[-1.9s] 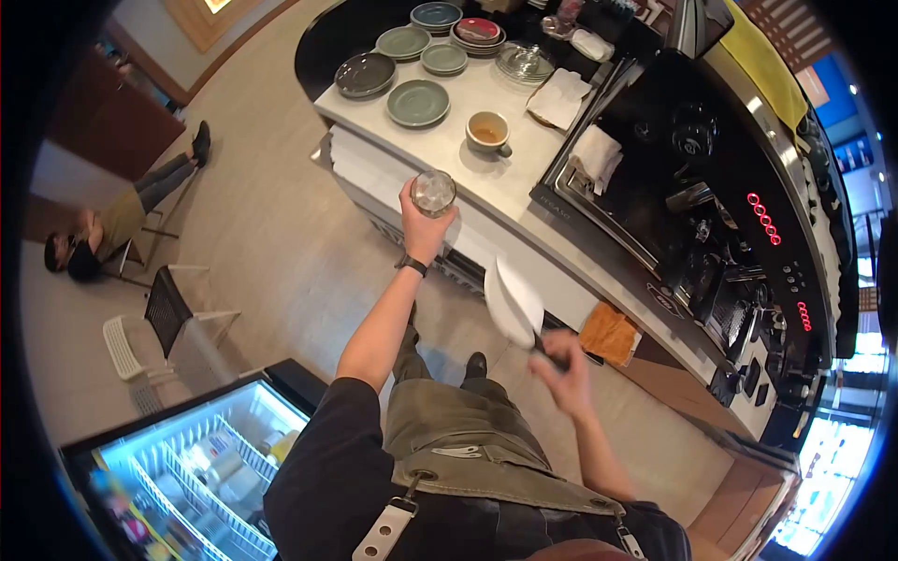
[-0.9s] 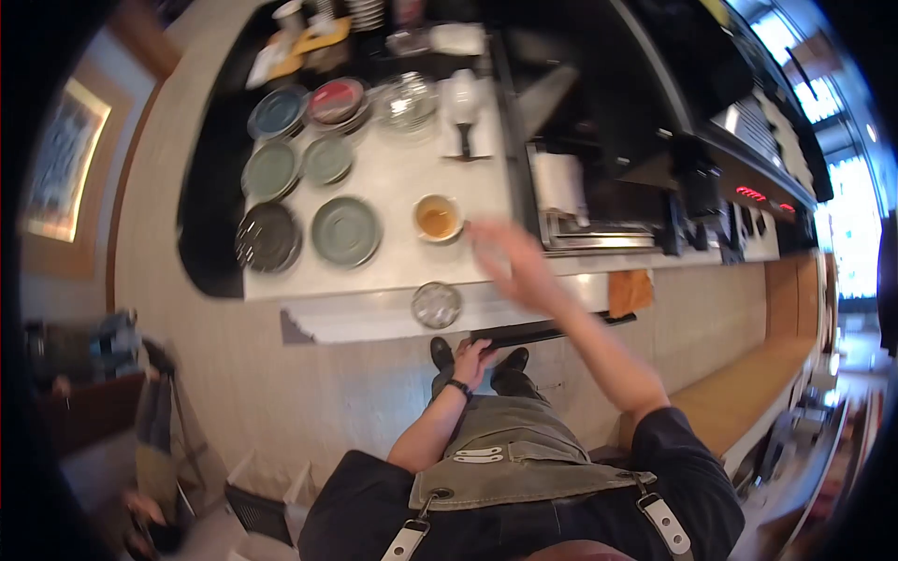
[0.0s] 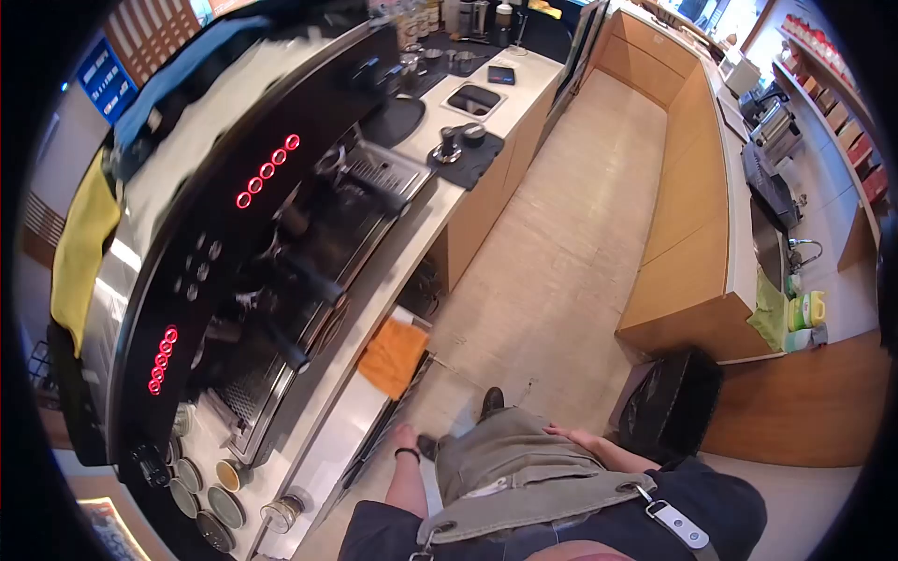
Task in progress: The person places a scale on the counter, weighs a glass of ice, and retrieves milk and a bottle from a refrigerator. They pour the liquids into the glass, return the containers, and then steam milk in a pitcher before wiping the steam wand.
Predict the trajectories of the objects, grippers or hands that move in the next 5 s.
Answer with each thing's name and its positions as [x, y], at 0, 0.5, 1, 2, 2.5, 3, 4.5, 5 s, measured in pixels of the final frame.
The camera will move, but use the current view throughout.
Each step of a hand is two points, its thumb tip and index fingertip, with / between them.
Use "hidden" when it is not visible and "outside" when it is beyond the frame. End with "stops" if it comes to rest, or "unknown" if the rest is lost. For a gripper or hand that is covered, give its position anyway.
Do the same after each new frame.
black digital scale: [501, 74] [501, 74] [503, 71] [452, 424] [303, 550] [289, 520] [299, 517] [299, 517]
left hand: [408, 422]/[409, 419] [547, 118]/[541, 115] [517, 79]/[489, 65] [480, 427]/[419, 432] [316, 545]/outside [304, 517]/[277, 534] [447, 557]/[453, 557] outside
right hand: [554, 432]/[545, 430] [603, 356]/[587, 363] [612, 267]/[600, 283] [519, 341]/[513, 340] [302, 533]/[263, 507] [288, 547]/[251, 515] [323, 508]/[304, 521] [390, 536]/[381, 541]

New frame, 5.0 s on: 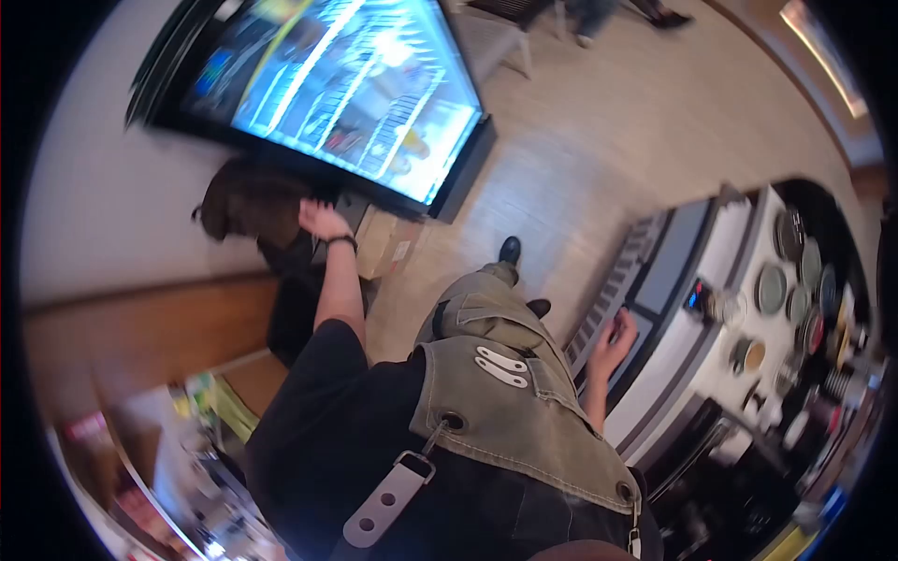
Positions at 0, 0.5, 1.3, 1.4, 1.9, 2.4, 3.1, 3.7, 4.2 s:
glass refrigerator door: [344, 91] [343, 84] [559, 48] [584, 59] [529, 33] stops
translucent squeeze bottle: hidden hidden hidden hidden [376, 120] [387, 172] [603, 300] [668, 415] [663, 407]
white milk carton: hidden hidden hidden [412, 66] [412, 70] [401, 88] [615, 399] [650, 454] [644, 443]
left hand: [305, 207]/[303, 200] [294, 167]/[310, 175] [374, 92]/[372, 94] [378, 90]/[374, 92] [385, 111]/[364, 108] [391, 173]/[366, 158] [591, 326]/[624, 290] [661, 436]/[684, 404] [573, 231]/[570, 232]
right hand: [611, 322]/[623, 311] [448, 222]/[445, 214] [549, 182]/[564, 164] [570, 188]/[580, 168] [412, 83]/[424, 56] [389, 96]/[401, 68] [602, 387]/[618, 419] [654, 431]/[643, 465] [587, 376]/[588, 382]

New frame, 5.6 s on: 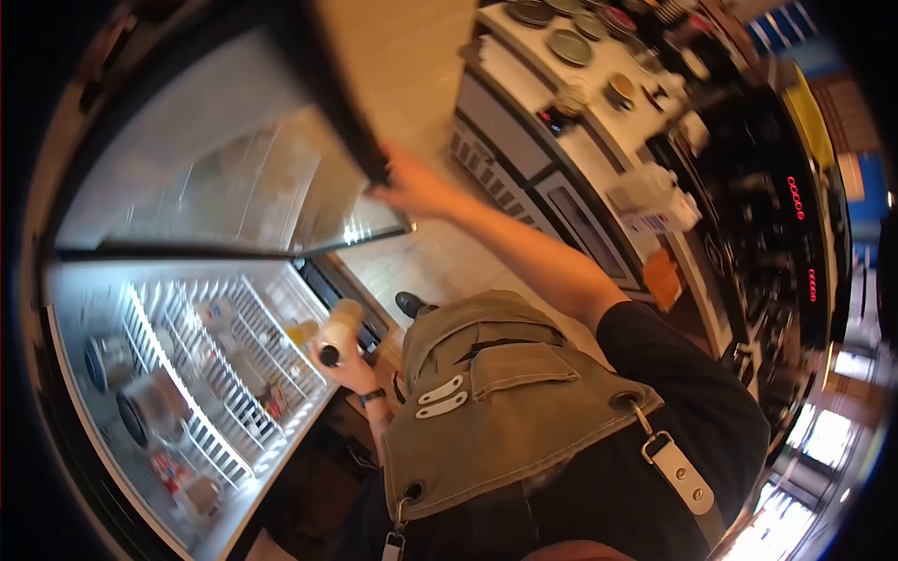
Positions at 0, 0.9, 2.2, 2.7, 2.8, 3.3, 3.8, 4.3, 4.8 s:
glass refrigerator door: [224, 161] [293, 24] [293, 24] [293, 24] [293, 24] hidden hidden hidden hidden
translucent squeeze bottle: [638, 189] [638, 189] [629, 181] [613, 189] [616, 174] [611, 135] stops
round plastic bottle of creamy liquid: [338, 332] [680, 263] [693, 230] stops
black bottle cap: [328, 356] [699, 269] [703, 234] stops
left hand: [350, 334]/[314, 340] [652, 230]/[651, 199] [653, 172]/[658, 168] [652, 153]/[649, 153] [654, 133]/[651, 136] [615, 69]/[619, 71] [607, 72]/[610, 77] stops
right hand: [366, 193]/[374, 147] [657, 257]/[677, 260] [604, 194]/[634, 201] [599, 177]/[628, 169] [602, 165]/[630, 159] [610, 130]/[638, 115] [610, 132]/[634, 114] [615, 131]/[637, 113] [619, 132]/[639, 111]

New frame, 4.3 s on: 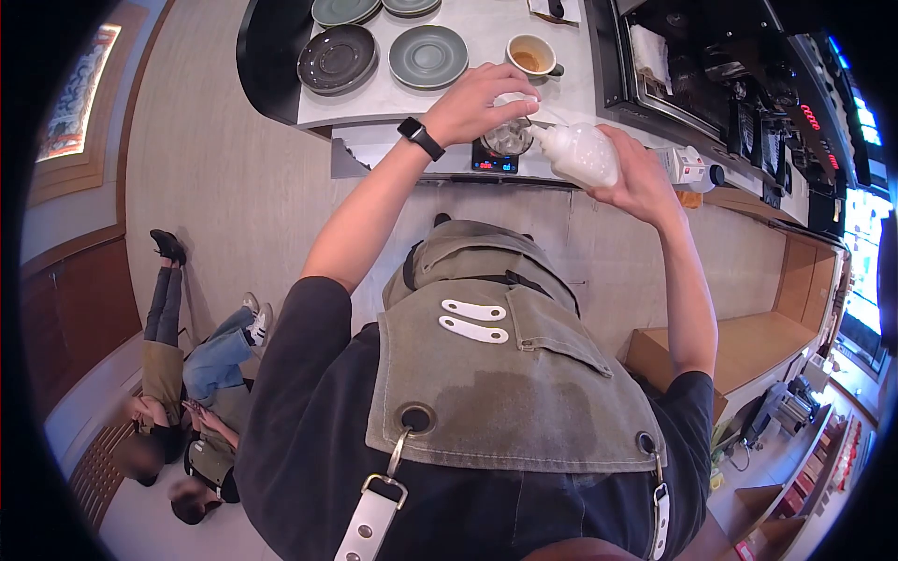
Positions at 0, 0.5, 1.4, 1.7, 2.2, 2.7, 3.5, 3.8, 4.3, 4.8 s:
translucent squeeze bottle: [579, 154] [583, 153] [586, 149] [588, 150] [589, 150] [589, 149] [583, 148] [590, 145] [611, 150] [622, 157]
left hand: [531, 109]/[532, 99] [533, 108]/[534, 98] [535, 105]/[535, 96] [537, 105]/[536, 96] [540, 103]/[540, 94] [539, 103]/[539, 93] [544, 98]/[546, 89] [598, 105]/[598, 91] [640, 138]/[637, 128] [647, 151]/[645, 125]
right hand: [598, 189]/[601, 129] [603, 189]/[603, 128] [606, 187]/[606, 125] [608, 188]/[610, 126] [612, 189]/[613, 125] [612, 189]/[613, 123] [597, 186]/[606, 124] [577, 180]/[613, 124] [583, 159]/[629, 151] [627, 202]/[648, 182]

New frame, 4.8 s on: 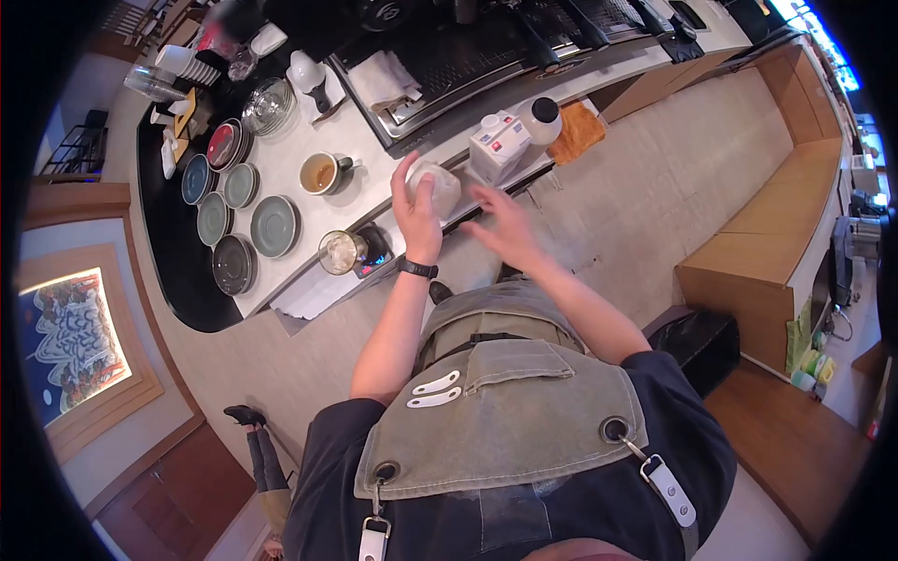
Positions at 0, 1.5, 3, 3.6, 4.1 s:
round plastic bottle of creamy liquid: [537, 122] [608, 297] [345, 295] stops
left hand: [427, 179]/[413, 154] [694, 288]/[722, 260] [351, 330]/[351, 288] [359, 332]/[355, 286] [359, 333]/[357, 288]
right hand: [466, 227]/[474, 190] [551, 319]/[583, 232] [370, 307]/[372, 249] stops

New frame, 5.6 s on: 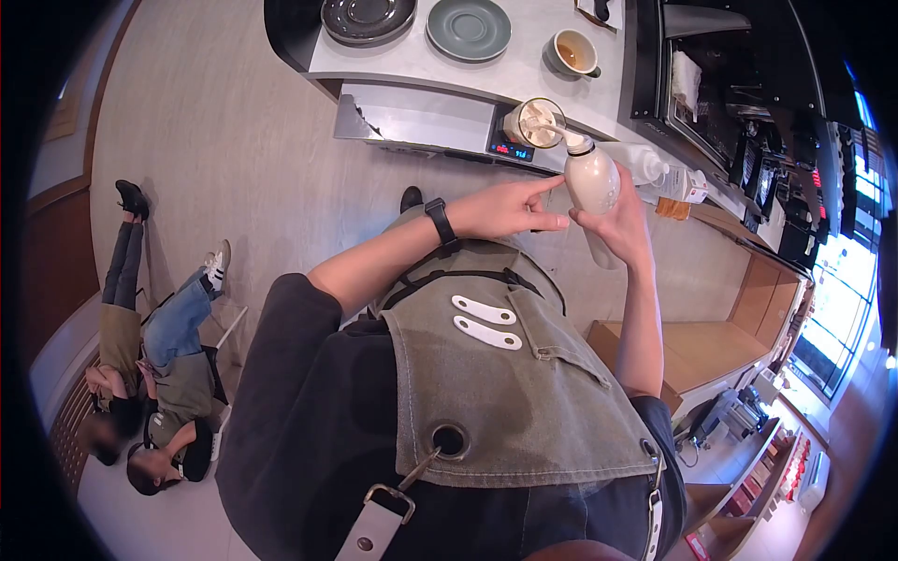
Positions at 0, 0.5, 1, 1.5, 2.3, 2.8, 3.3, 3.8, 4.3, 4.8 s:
glass of ice: [536, 123] [536, 123] [536, 123] [536, 123] [536, 123] [536, 123] [536, 123] [536, 127] [538, 125] outside
round plastic bottle of creamy liquid: [592, 185] [590, 185] [593, 177] [623, 238] [709, 313] [715, 218] [702, 203] stops
black bottle cap: hidden hidden hidden [676, 236] [750, 320] [727, 218] [715, 200] stops
left hand: [563, 226]/[559, 178] [557, 224]/[557, 177] [557, 220]/[560, 184] [638, 235]/[640, 204] [708, 303]/[727, 303] [630, 265]/[627, 244] [534, 212]/[496, 188] [482, 136]/[467, 106] [468, 82]/[468, 83] [420, 126]/[421, 120]
right hand: [578, 214]/[604, 164] [576, 212]/[603, 163] [569, 203]/[605, 155] [567, 242]/[625, 209] [682, 331]/[687, 279] [684, 212]/[708, 197] [673, 202]/[703, 191] [537, 170]/[578, 119] [518, 145]/[557, 106] outside

